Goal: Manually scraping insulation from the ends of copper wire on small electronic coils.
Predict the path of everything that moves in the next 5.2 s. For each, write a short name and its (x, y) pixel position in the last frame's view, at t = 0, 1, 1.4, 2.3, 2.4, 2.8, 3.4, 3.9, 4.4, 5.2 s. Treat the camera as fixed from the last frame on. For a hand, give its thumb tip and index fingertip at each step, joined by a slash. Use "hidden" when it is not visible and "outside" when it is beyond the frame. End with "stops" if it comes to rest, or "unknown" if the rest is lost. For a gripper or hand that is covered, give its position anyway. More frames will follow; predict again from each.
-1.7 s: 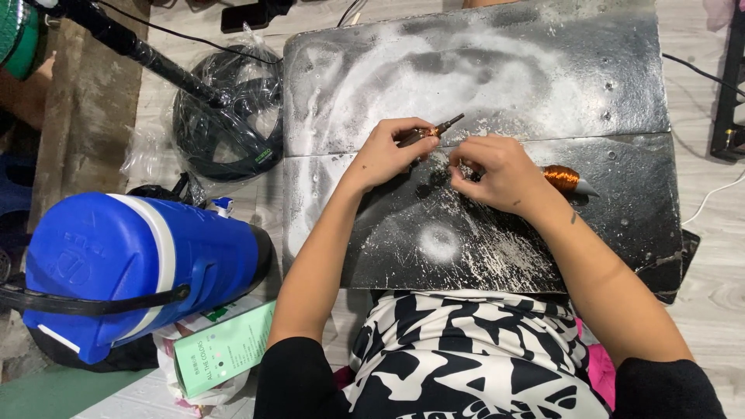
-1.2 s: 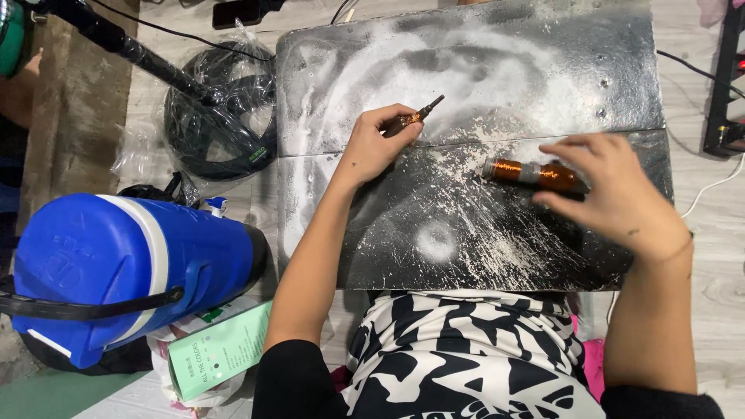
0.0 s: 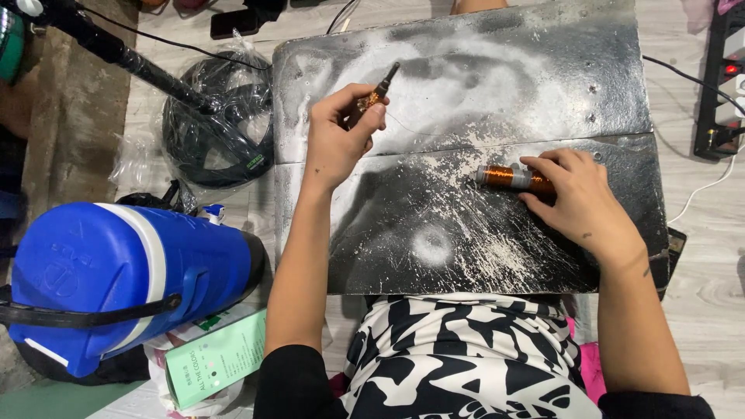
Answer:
small dark coil with metal shaft and copper winding: (372, 98) (350, 101) (349, 99) (347, 19) (345, 13) hidden hidden hidden outside (237, 25)
gray pipe spool of copper wire: (530, 180) (541, 176) (541, 179) (540, 173) (540, 172) (541, 169) (541, 167) (542, 172) (540, 170) (536, 177)
left hand: (385, 110)/(387, 101) (363, 111)/(363, 101) (360, 105)/(363, 100) (366, 23)/(365, 11) (368, 11)/(365, 18) outside (350, 4)/(338, 20) outside outside/(277, 7) (255, 10)/(253, 19)
right hand: (530, 201)/(525, 160) (541, 195)/(533, 158) (496, 194)/(503, 181) (493, 187)/(497, 180) (492, 188)/(497, 179) (495, 183)/(495, 178) (497, 189)/(497, 183) (499, 185)/(505, 183) (507, 177)/(504, 166) (495, 187)/(494, 180)

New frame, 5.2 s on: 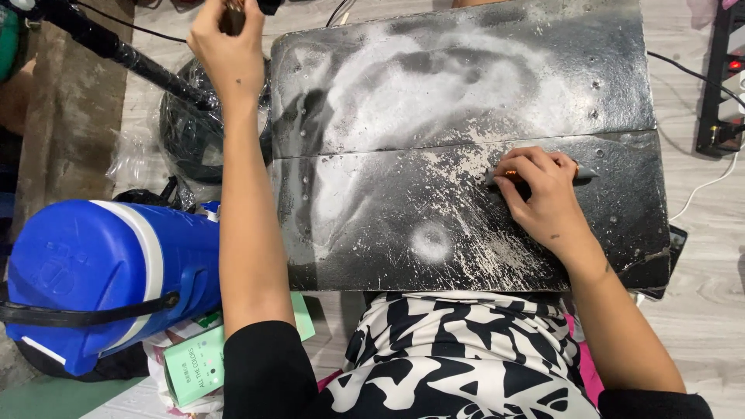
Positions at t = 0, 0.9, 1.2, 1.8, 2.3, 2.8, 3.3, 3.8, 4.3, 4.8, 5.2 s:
small dark coil with metal shaft and copper winding: (233, 16) (169, 24) (162, 20) (151, 16) (154, 16) (156, 31) (121, 86) (99, 109) (94, 112) (268, 112) (394, 112)
gray pipe spool of copper wire: (540, 173) (538, 173) (539, 173) (540, 173) (539, 169) (597, 161) (603, 107) (649, 105) (555, 88) (546, 89) (540, 94)
left hand: (251, 1)/(249, 10) outside/(182, 31) outside/(171, 30) outside/(161, 23) outside/(168, 25) (170, 27)/(168, 19) (134, 82)/(129, 74) (110, 102)/(103, 94) (114, 102)/(106, 86) (285, 111)/(279, 90) (407, 118)/(403, 97)
right hand: (497, 183)/(497, 177) (510, 184)/(490, 171) (495, 185)/(489, 165) (497, 187)/(493, 165) (497, 181)/(499, 157) (653, 158)/(630, 128) (667, 104)/(643, 96) (710, 100)/(682, 104) (595, 91)/(596, 88) (575, 106)/(593, 74) (500, 148)/(500, 97)

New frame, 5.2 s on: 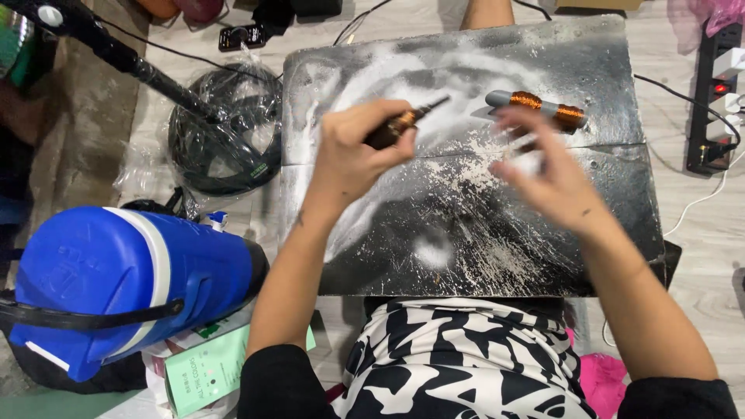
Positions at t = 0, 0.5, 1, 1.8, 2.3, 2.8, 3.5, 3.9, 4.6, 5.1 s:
small dark coil with metal shaft and copper winding: (403, 121) (432, 155) (436, 203) (437, 188) (415, 139) (433, 195) (411, 138) (431, 201) (419, 141) (435, 208)
left hand: (415, 127)/(411, 107) (441, 161)/(442, 143) (430, 216)/(423, 198) (429, 200)/(430, 188) (416, 156)/(411, 150) (426, 207)/(430, 199) (410, 150)/(409, 160) (425, 202)/(427, 205) (414, 147)/(418, 156) (427, 211)/(430, 213)
right hand: (500, 157)/(500, 111) (448, 188)/(438, 190) (450, 175)/(447, 178) (452, 167)/(446, 166) (443, 168)/(440, 169) (442, 157)/(441, 154) (441, 168)/(441, 167) (445, 162)/(444, 161) stops

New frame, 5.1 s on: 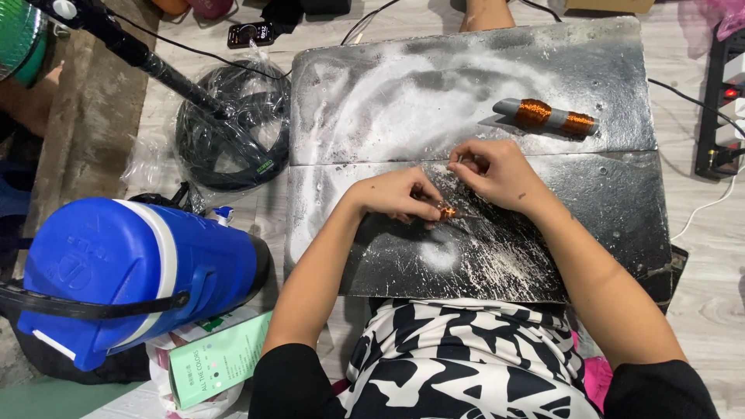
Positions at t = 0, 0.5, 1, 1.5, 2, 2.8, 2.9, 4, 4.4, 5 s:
small dark coil with metal shaft and copper winding: (443, 211) (425, 145) (442, 210) (426, 150) (443, 209) (440, 192) (442, 210) (444, 198) (430, 144) (442, 183)
left hand: (435, 213)/(439, 215) (424, 150)/(423, 166) (434, 213)/(436, 217) (419, 158)/(420, 168) (433, 212)/(433, 215) (431, 194)/(436, 199) (434, 211)/(436, 215) (435, 205)/(438, 203) (425, 158)/(427, 161) (435, 191)/(428, 197)
right hand: (455, 164)/(455, 163) (454, 178)/(453, 178) (456, 166)/(453, 165) (448, 184)/(447, 182) (457, 165)/(454, 163) (456, 168)/(449, 165) (457, 166)/(452, 164) (461, 161)/(462, 160) (456, 174)/(458, 174) (460, 162)/(458, 160)

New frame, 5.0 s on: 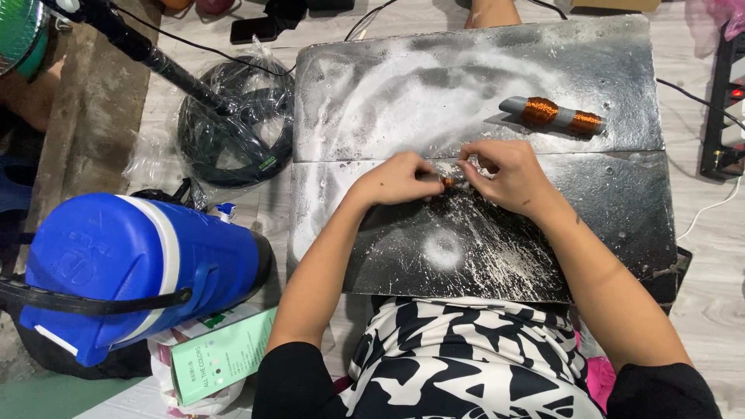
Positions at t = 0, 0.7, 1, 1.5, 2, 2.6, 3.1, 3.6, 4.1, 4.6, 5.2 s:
small dark coil with metal shaft and copper winding: (445, 182) (442, 173) (449, 199) (431, 144) (443, 195) (439, 175) (442, 164) (438, 147) (417, 130) (424, 138) (432, 139)
gray pipe spool of copper wire: (552, 115) (552, 115) (552, 115) (545, 129) (536, 132) (531, 131) (543, 142) (546, 153) (544, 156) (542, 151) (529, 149)
left hand: (438, 190)/(431, 195) (441, 182)/(446, 176) (441, 206)/(439, 208) (425, 160)/(427, 162) (433, 201)/(433, 204) (434, 182)/(439, 182) (439, 177)/(438, 178) (444, 156)/(446, 155) (427, 138)/(429, 137) (434, 144)/(434, 144) (439, 148)/(438, 144)
right hand: (464, 161)/(462, 159) (462, 168)/(454, 161) (462, 164)/(462, 162) (457, 171)/(453, 171) (461, 165)/(461, 164) (457, 169)/(451, 165) (459, 173)/(460, 173) (463, 169)/(459, 163) (570, 177)/(553, 134) (565, 162)/(552, 130) (510, 165)/(554, 170)

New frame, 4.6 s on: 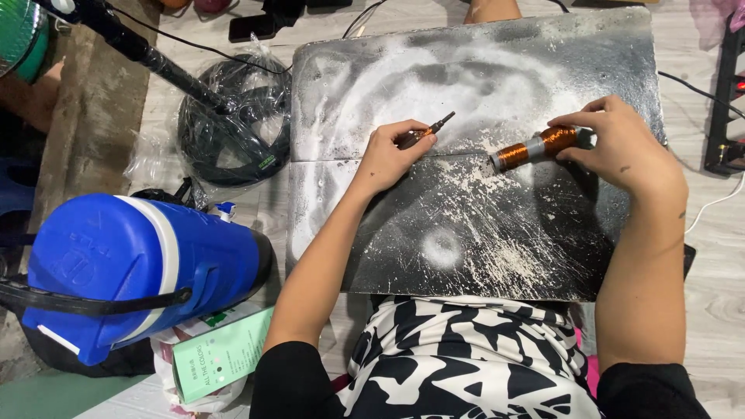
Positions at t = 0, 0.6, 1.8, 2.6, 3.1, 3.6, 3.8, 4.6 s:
small dark coil with metal shaft and copper winding: (424, 133) (431, 134) (339, 102) (245, 132) (417, 150) (440, 178) (441, 188) (441, 181)
gray pipe spool of copper wire: (544, 145) (530, 144) (532, 138) (550, 124) (557, 122) stops
left hand: (433, 139)/(433, 139) (438, 143)/(438, 139) (350, 100)/(347, 92) (261, 135)/(260, 121) (425, 158)/(428, 140) (439, 194)/(437, 180) (439, 201)/(434, 189) (442, 195)/(442, 182)
right hand: (568, 156)/(555, 124) (511, 159)/(556, 165) (566, 145)/(556, 127) (574, 138)/(567, 109) (457, 168)/(446, 151) (457, 164)/(453, 165) (462, 161)/(461, 162) (463, 158)/(459, 157)

